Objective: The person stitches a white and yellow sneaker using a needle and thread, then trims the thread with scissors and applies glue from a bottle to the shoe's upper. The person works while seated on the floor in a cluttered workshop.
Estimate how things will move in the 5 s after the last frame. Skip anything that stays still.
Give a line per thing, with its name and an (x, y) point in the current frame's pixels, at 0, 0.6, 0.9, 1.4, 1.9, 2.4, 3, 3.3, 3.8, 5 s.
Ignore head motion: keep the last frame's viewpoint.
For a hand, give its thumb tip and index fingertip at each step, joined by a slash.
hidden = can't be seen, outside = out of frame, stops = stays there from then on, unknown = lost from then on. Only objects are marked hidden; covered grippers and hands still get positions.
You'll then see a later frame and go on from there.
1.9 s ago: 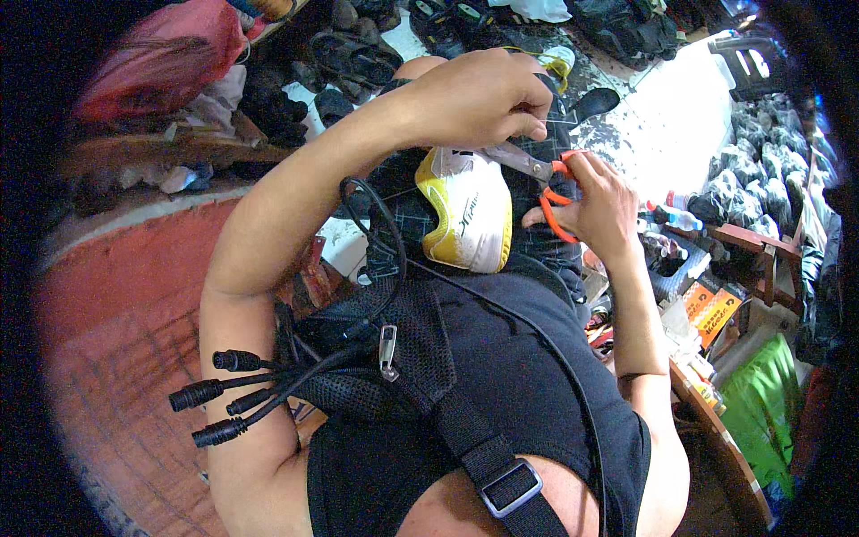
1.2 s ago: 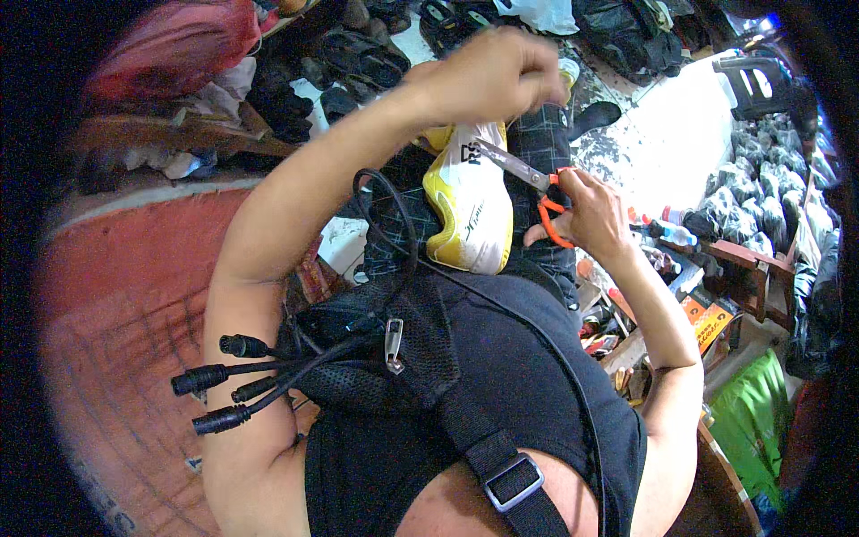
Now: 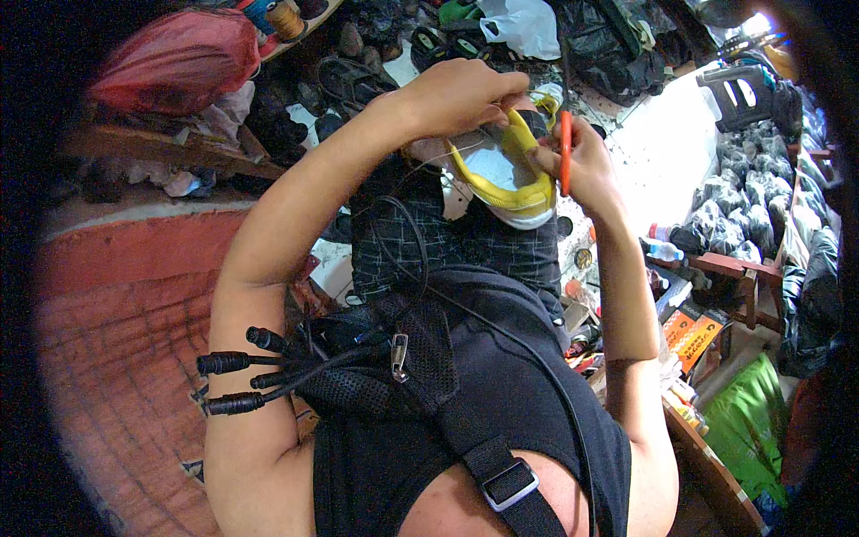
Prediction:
white and yellow sneaker: (490, 158) (495, 158) (501, 158) (500, 157) (499, 158) (500, 162) (486, 165) (478, 154) (458, 182) (457, 153)
orange-handled scissors: (565, 121) (609, 158) (565, 151) (548, 141) (537, 138) (538, 141) (605, 176) (649, 171) (582, 167) (568, 167)
thin stitching thread: (424, 164) (400, 167) (400, 169) (398, 171) (398, 175) (400, 184) hidden hidden hidden hidden
left hand: (502, 117)/(499, 105) (462, 138)/(465, 122) (467, 135)/(470, 125) (469, 135)/(473, 125) (471, 131)/(478, 124) (478, 132)/(481, 134) (473, 146)/(471, 136) (512, 206)/(493, 195) (501, 194)/(494, 180) (471, 170)/(463, 142)
right hand: (532, 150)/(551, 139) (624, 186)/(641, 159) (598, 158)/(604, 146) (575, 134)/(584, 139) (563, 141)/(569, 138) (566, 146)/(577, 143) (636, 187)/(639, 161) (620, 181)/(633, 187) (538, 199)/(542, 192) (538, 241)/(543, 239)

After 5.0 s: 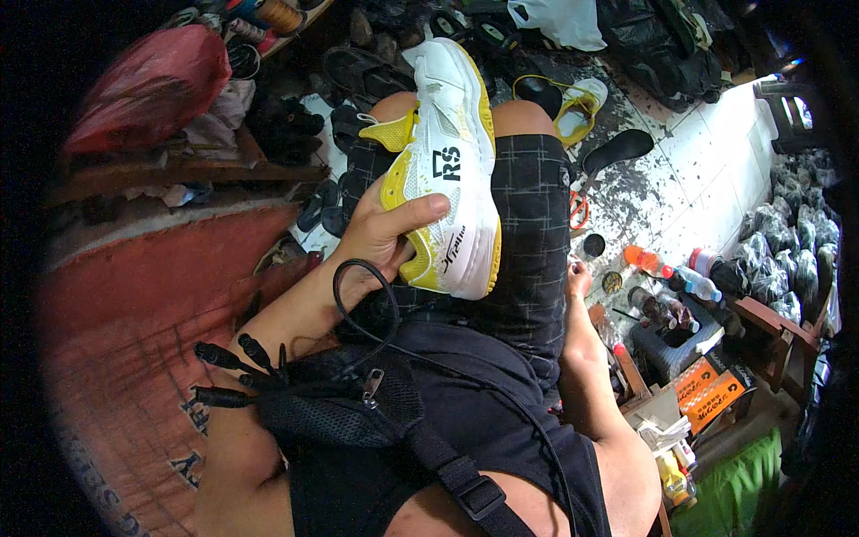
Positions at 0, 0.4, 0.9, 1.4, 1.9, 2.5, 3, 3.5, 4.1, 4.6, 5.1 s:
white and yellow sneaker: (446, 172) (458, 160) (412, 171) (408, 181) (402, 184) (413, 176) (415, 179) (420, 180) (416, 179) (413, 167) (422, 174)
small glue bottle: hidden (630, 191) (620, 289) (609, 300) (608, 306) (614, 297) (606, 293) (591, 280) (577, 276) (616, 294) (598, 132)
left hand: (442, 206)/(447, 162) (445, 204)/(463, 147) (395, 233)/(429, 144) (386, 257)/(431, 154) (384, 256)/(427, 155) (400, 247)/(427, 153) (402, 242)/(438, 157) (395, 232)/(447, 152) (404, 221)/(440, 151) (398, 231)/(440, 150) (358, 203)/(447, 141)
right hand: (566, 257)/(571, 254) (641, 193)/(633, 179) (572, 290)/(612, 230) (545, 298)/(596, 234) (552, 296)/(588, 252) (568, 273)/(589, 268) (549, 260)/(583, 260) (532, 252)/(572, 241) (523, 249)/(562, 242) (578, 272)/(605, 251) (533, 124)/(578, 81)

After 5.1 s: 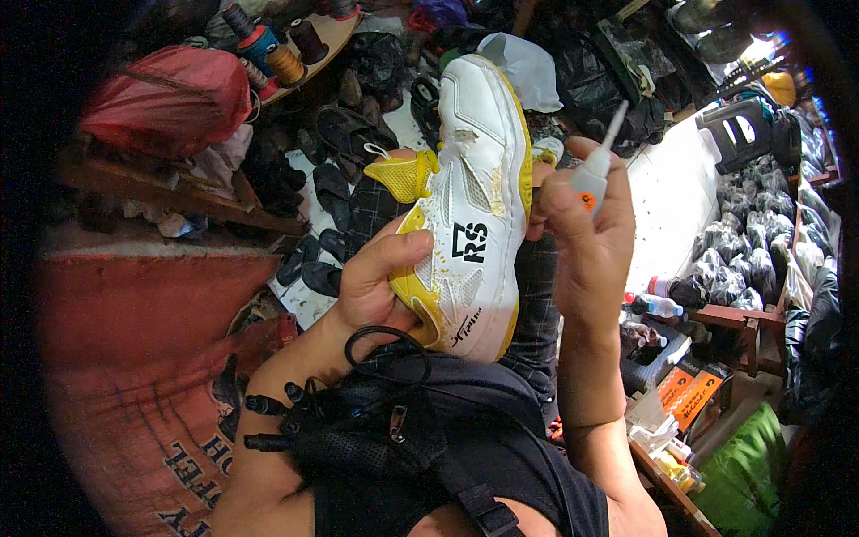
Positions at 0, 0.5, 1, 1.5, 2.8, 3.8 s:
white and yellow sneaker: (467, 215) (466, 228) (474, 198) (453, 215) (418, 200) (452, 214)
small glue bottle: (588, 183) (568, 187) (567, 201) (619, 192) (594, 203) (593, 190)
left hand: (423, 234)/(475, 193) (428, 226)/(471, 196) (440, 244)/(471, 207) (446, 276)/(472, 243) (414, 220)/(416, 171) (440, 245)/(441, 188)
right hand: (551, 179)/(571, 149) (517, 183)/(547, 147) (507, 211)/(545, 152) (627, 218)/(609, 156) (601, 244)/(587, 161) (588, 190)/(567, 167)

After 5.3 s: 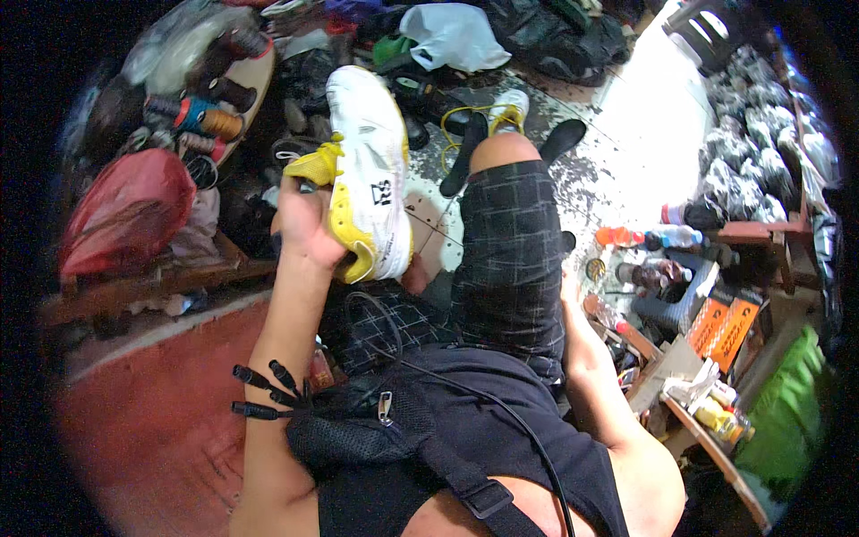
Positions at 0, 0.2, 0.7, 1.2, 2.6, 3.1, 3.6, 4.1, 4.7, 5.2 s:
white and yellow sneaker: (368, 177) (373, 174) (386, 169) (410, 168) (407, 157) (371, 125) (382, 123) (354, 115) (351, 143) (399, 136)
black insole: (463, 153) (463, 153) (463, 153) (463, 153) (463, 153) (463, 153) (474, 127) (467, 82) (419, 244) (436, 245)
left hand: (292, 159)/(342, 140) (304, 159)/(356, 140) (303, 160)/(365, 138) (371, 155)/(398, 143) (394, 149)/(395, 100) (357, 112)/(352, 90) (352, 114)/(334, 107) (339, 110)/(323, 106) (387, 139)/(376, 134) (337, 223)/(278, 172)
right hand: (549, 273)/(556, 270) (544, 282)/(553, 276) (562, 223)/(568, 207) (459, 251)/(463, 237) (431, 196)/(426, 183) (465, 140)/(455, 155) (461, 160)/(473, 168) (493, 112)/(502, 94) (406, 140)/(407, 141) (446, 146)/(427, 128)

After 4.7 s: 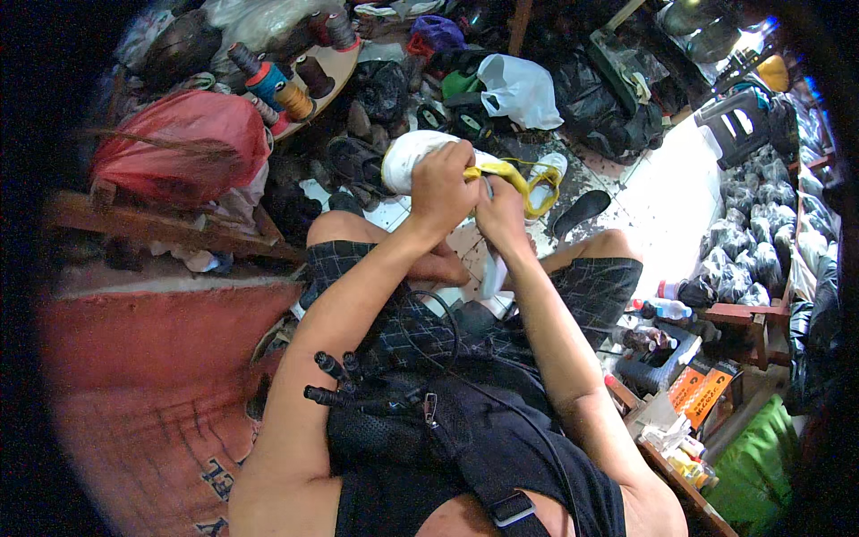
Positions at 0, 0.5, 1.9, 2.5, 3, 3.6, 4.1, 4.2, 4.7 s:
white and yellow sneaker: (443, 166) (491, 176) (464, 169) (451, 186) (476, 183) (491, 176) (495, 189) (495, 192) (471, 202)
black insole: (494, 268) (543, 269) (526, 247) (479, 233) hidden hidden hidden hidden hidden
left hand: (474, 173)/(468, 166) (448, 233)/(414, 173) (391, 146)/(464, 118) (394, 118)/(461, 116) (416, 108)/(487, 109) (435, 102)/(511, 109) (434, 149)/(508, 138) (436, 149)/(508, 138) (387, 94)/(470, 78)
right hand: (481, 178)/(479, 179) (528, 196)/(514, 176) (565, 128)/(463, 118) (508, 249)/(494, 231) (486, 285)/(480, 276) (478, 239)/(464, 192) (471, 227)/(477, 172) (475, 230)/(481, 175) (451, 231)/(442, 163)

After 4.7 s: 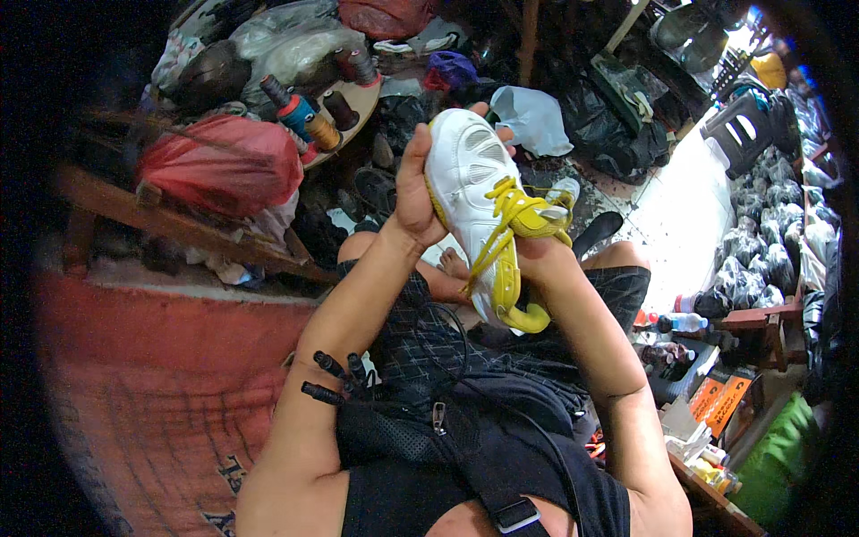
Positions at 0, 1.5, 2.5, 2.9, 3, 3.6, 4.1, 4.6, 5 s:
white and yellow sneaker: (483, 215) (462, 203) (519, 162) (500, 177) (492, 177) (479, 193) (480, 195) (484, 224) (495, 213)
left hand: (409, 123)/(478, 108) (409, 120)/(471, 120) (506, 157)/(516, 161) (510, 183)/(513, 177) (509, 183)/(513, 174) (493, 208)/(497, 205) (498, 213)/(500, 209) (494, 227)/(493, 222) (496, 220)/(489, 208)
right hand: (467, 242)/(458, 183) (468, 256)/(458, 238) (572, 149)/(594, 142) (517, 208)/(522, 171) (518, 204)/(525, 180) (503, 221)/(508, 209) (511, 208)/(519, 205) (522, 217)/(544, 202) (546, 235)/(550, 244)

